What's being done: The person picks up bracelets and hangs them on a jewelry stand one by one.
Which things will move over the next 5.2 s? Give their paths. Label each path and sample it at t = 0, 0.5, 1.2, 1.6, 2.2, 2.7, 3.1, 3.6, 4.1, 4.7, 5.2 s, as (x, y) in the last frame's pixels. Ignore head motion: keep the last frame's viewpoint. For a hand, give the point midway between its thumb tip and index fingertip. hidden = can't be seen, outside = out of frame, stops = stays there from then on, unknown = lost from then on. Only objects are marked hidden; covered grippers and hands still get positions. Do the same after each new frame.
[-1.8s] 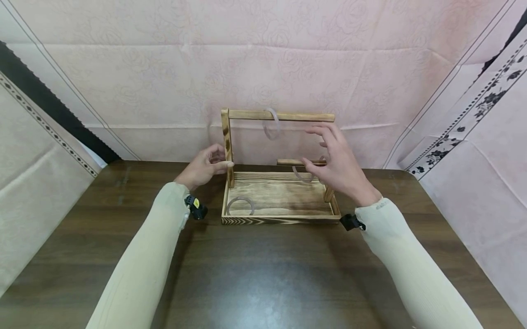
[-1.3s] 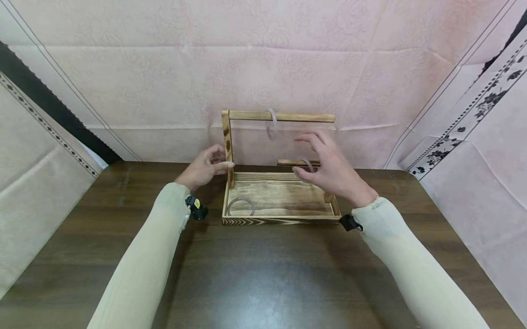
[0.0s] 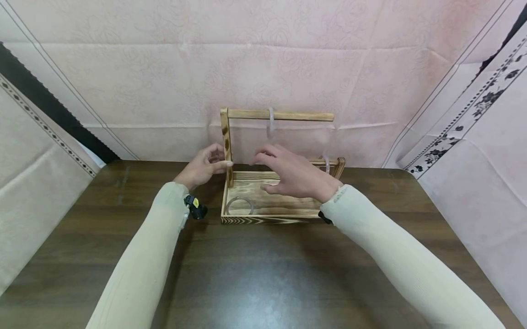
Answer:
right hand: (254, 176) (246, 184) (244, 198) (244, 201) (237, 205) (235, 208) (234, 208) (233, 209) (239, 208) (238, 209) (238, 204)

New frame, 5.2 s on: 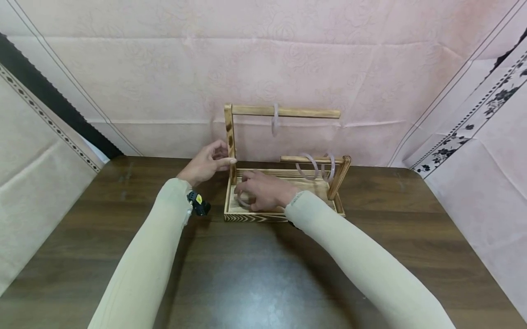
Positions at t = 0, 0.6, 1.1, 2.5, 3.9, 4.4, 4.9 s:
translucent pale pink bangle: (246, 196) (249, 197) (252, 194) (265, 187) (282, 174) (287, 165) (291, 157)
right hand: (242, 201) (240, 200) (242, 198) (256, 192) (274, 176) (278, 168) (282, 158)

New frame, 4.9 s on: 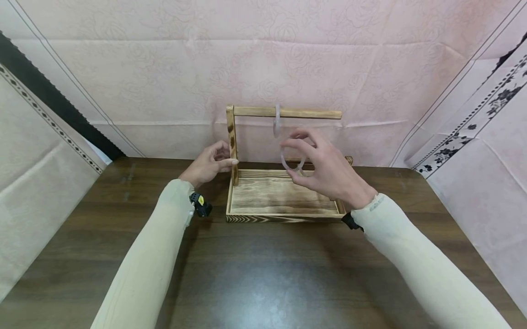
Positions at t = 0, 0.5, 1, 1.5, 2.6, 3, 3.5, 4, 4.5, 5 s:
translucent pale pink bangle: (293, 158) (299, 151) (304, 143) (313, 141) (327, 136) (332, 136) (335, 134) (338, 130) (331, 125) (321, 122)
right hand: (283, 159) (287, 150) (293, 142) (303, 140) (317, 137) (322, 136) (327, 133) (329, 128) (322, 124) (312, 123)

